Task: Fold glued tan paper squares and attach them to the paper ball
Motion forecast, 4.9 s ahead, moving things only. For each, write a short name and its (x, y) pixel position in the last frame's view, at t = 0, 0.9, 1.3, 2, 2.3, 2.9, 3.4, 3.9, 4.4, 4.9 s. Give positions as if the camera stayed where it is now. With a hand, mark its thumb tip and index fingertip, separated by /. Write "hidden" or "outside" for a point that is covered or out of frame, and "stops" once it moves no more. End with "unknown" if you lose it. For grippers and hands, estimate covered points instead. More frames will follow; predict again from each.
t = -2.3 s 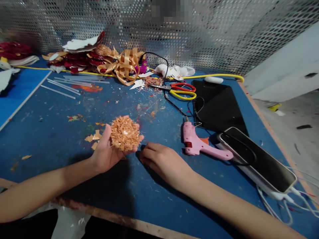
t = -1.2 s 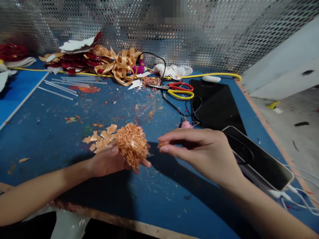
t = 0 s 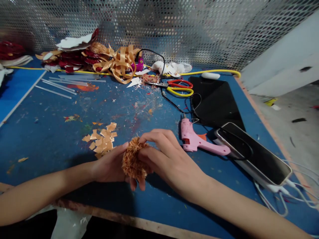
tan frilly paper ball: (135, 159) (132, 137) (125, 123) (115, 111) (138, 119) (152, 138) (146, 139) stops
pink hot glue gun: (193, 139) (193, 139) (193, 139) (193, 139) (193, 139) (193, 139) (193, 139) (193, 139) (193, 139) (200, 135)
left hand: (130, 142)/(151, 170) (119, 130)/(143, 133) (111, 116)/(129, 116) (91, 100)/(117, 101) (105, 94)/(150, 114) (145, 111)/(160, 132) (114, 116)/(115, 119) (111, 126)/(109, 126) (116, 136)/(115, 137) (113, 138)/(114, 137)
right hand: (145, 152)/(139, 155) (188, 131)/(190, 129) (189, 140)/(188, 139) (187, 142)/(186, 141) (191, 141)/(192, 142) (202, 139)/(202, 140) (200, 139)/(202, 139) (200, 143)/(197, 138) (200, 141)/(197, 138) (203, 147)/(198, 136)

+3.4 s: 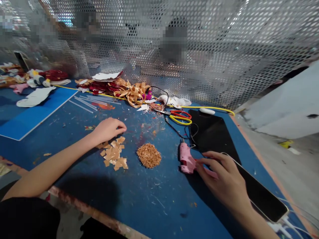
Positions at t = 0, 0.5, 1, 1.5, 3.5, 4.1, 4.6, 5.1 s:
pink hot glue gun: (188, 160) (188, 160) (188, 160) (190, 159) (206, 212) (199, 217) (196, 229) (215, 163)
left hand: (127, 130)/(126, 133) (122, 138)/(121, 138) (125, 146)/(124, 148) (126, 146)/(126, 145) (144, 196)/(156, 198) (144, 194)/(155, 197) (141, 196)/(153, 196) (144, 200)/(142, 196)
right hand: (196, 161)/(197, 161) (196, 164)/(194, 160) (196, 163)/(194, 160) (200, 170)/(196, 160) (195, 199)/(195, 200) (197, 198)/(199, 203) (204, 201)/(212, 204) (215, 168)/(220, 159)

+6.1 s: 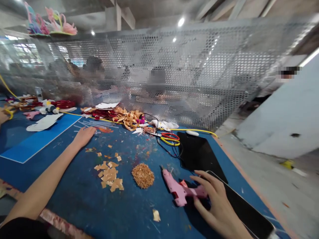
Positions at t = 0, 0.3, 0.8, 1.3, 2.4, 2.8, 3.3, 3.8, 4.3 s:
pink hot glue gun: (179, 191) (181, 188) (191, 193) (191, 187) (195, 190) (191, 188) (190, 188) (189, 188) (182, 168)
translucent glue stick: hidden (124, 155) outside outside outside outside outside outside (193, 204)
right hand: (196, 193)/(190, 179) (183, 205)/(183, 187) outside outside outside outside outside outside (210, 228)/(214, 236)

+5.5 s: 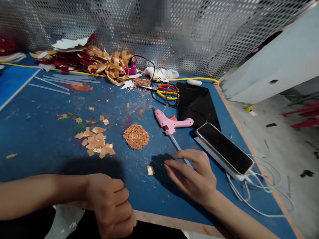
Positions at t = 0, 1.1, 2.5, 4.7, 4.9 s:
pink hot glue gun: (168, 123) (168, 123) (170, 119) (166, 133) (166, 133)
translucent glue stick: (182, 153) hidden (186, 164) (179, 166) (179, 166)
left hand: (137, 218)/(127, 210) (120, 133)/(145, 136) (124, 139)/(128, 142) (164, 81)/(161, 111) (90, 96)/(92, 99)
right hand: (169, 163)/(168, 163) (221, 145)/(171, 129) (184, 124)/(179, 119) (197, 81)/(190, 73) (194, 99)/(191, 97)

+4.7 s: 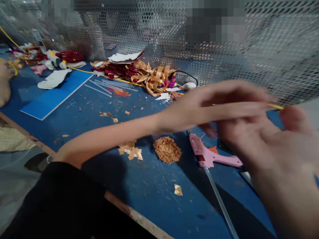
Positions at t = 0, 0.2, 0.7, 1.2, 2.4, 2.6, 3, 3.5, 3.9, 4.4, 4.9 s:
tan paper square: (127, 112) (127, 112) (128, 113) (128, 114) (161, 126) (182, 137) (185, 139) (177, 138) (173, 145) (176, 153) (183, 143)
left hand: (233, 102)/(214, 130) (134, 100)/(134, 102) (125, 111)/(125, 109) (127, 113)/(127, 110) (162, 125)/(158, 130) (185, 135)/(180, 139) (189, 137)/(181, 142) (178, 133)/(173, 138) (178, 137)/(173, 142) (184, 134)/(178, 139) (187, 142)/(180, 145)
right hand: (273, 106)/(267, 98) (262, 126)/(257, 123) (228, 128)/(226, 129) (228, 130)/(230, 132) (203, 129)/(181, 130) (211, 131)/(178, 130) (229, 141)/(194, 137) (232, 145)/(193, 140) (196, 151)/(181, 146) (184, 154)/(188, 156) (190, 149)/(200, 156)

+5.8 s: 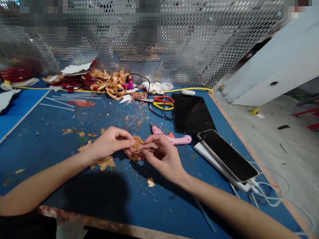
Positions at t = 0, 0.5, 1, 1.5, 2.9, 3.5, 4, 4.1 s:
tan frilly paper ball: (135, 149) (135, 149) (135, 149) (135, 149) (135, 149) (131, 141) stops
tan paper square: (137, 145) (137, 153) (138, 152) (142, 146) (147, 136) (142, 143) hidden hidden
left hand: (138, 144)/(137, 149) (138, 149)/(137, 154) (135, 149)/(136, 155) (139, 148)/(138, 141) (131, 153)/(131, 131) (132, 157)/(134, 135) (131, 153)/(134, 133) (131, 153)/(134, 133)
right hand: (142, 150)/(144, 145) (144, 158)/(137, 159) (143, 153)/(140, 155) (145, 146)/(154, 146) (149, 138)/(149, 133) (145, 145)/(144, 142) (144, 146)/(143, 145) (146, 145)/(144, 146)

